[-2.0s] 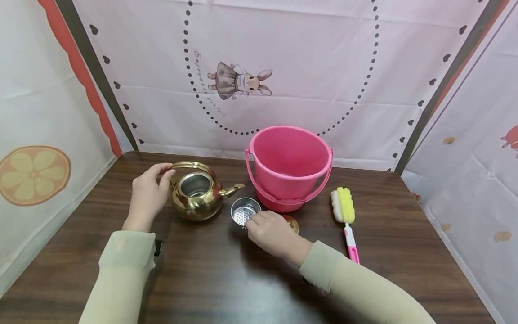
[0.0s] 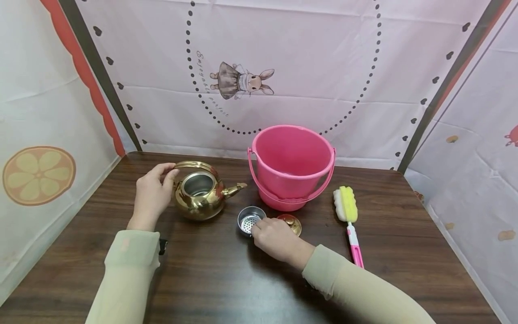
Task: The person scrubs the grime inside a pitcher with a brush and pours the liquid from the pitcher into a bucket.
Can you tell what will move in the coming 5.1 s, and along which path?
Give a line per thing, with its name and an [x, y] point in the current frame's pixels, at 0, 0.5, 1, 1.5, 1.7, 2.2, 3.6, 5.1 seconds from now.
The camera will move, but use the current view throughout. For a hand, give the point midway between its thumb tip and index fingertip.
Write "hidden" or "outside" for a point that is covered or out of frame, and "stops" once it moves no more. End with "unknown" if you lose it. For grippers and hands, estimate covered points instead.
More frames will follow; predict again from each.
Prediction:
right hand: [247, 232] [247, 232] [246, 232] [242, 227] [243, 226] [250, 224] [263, 224] [273, 226]

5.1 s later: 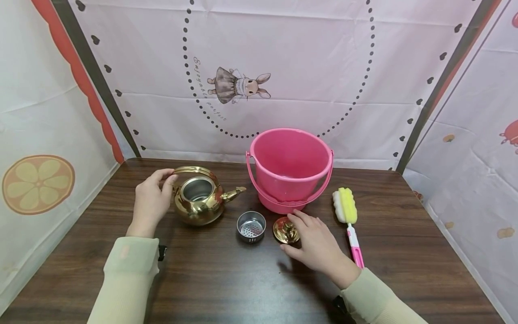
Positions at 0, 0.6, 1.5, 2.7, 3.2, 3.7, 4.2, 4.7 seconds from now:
right hand: [273, 229] [283, 230] [295, 230] [317, 233] [324, 235] [334, 240] [341, 256] [348, 265]

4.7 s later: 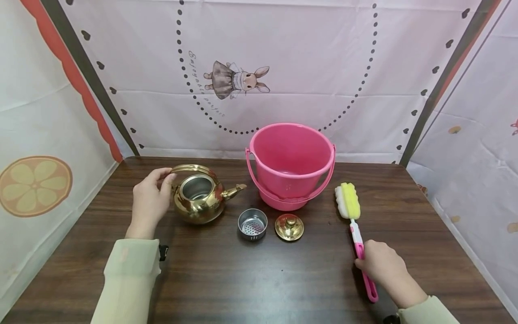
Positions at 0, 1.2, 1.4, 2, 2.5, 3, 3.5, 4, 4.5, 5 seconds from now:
yellow sponge brush with pink handle: [355, 231] [361, 229] [360, 228] [360, 228] [362, 226] [362, 226] [360, 216] [359, 209] [361, 205] [360, 202]
right hand: [351, 261] [356, 258] [356, 257] [356, 253] [360, 249] [359, 247] [358, 237] [356, 231] [357, 227] [356, 225]

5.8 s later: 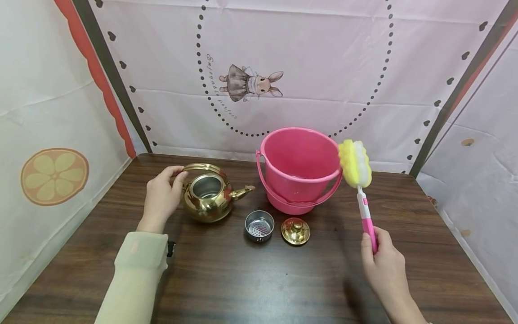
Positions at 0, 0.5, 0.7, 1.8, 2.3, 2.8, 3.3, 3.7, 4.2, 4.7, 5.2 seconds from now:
yellow sponge brush with pink handle: [363, 202] [357, 200] [353, 200] [340, 199] [333, 196] [324, 195] [311, 194] [300, 197] [290, 199] [277, 207] [266, 216]
right hand: [355, 231] [350, 230] [347, 230] [335, 230] [329, 227] [322, 227] [311, 227] [302, 229] [294, 231] [283, 236] [274, 244]

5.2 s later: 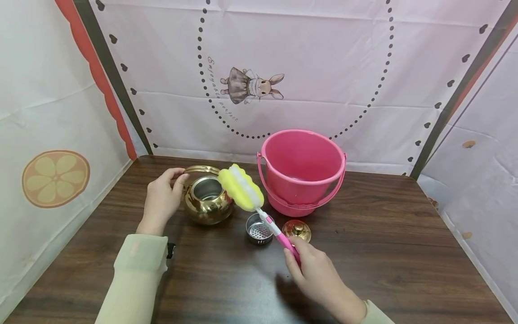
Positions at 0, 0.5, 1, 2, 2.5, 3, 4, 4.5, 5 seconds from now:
yellow sponge brush with pink handle: [267, 219] [258, 223] [251, 223] [241, 200] [241, 201] [239, 198] [230, 191] [220, 190] [219, 190]
right hand: [275, 247] [269, 252] [263, 246] [264, 216] [265, 214] [262, 207] [246, 196] [220, 201] [229, 195]

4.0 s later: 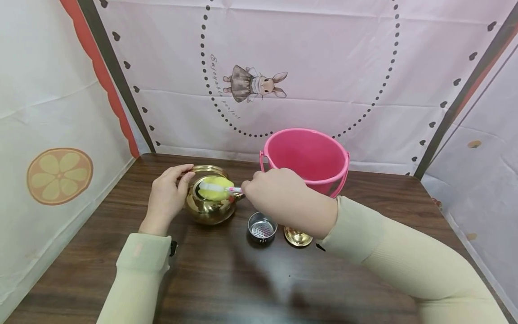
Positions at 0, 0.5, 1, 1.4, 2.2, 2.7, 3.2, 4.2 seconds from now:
yellow sponge brush with pink handle: [232, 190] [222, 189] [222, 189] [220, 188] [222, 188] [225, 190] [224, 190] [222, 193]
right hand: [249, 195] [222, 200] [231, 194] [230, 194] [229, 195] [232, 196] [229, 193] [228, 193]

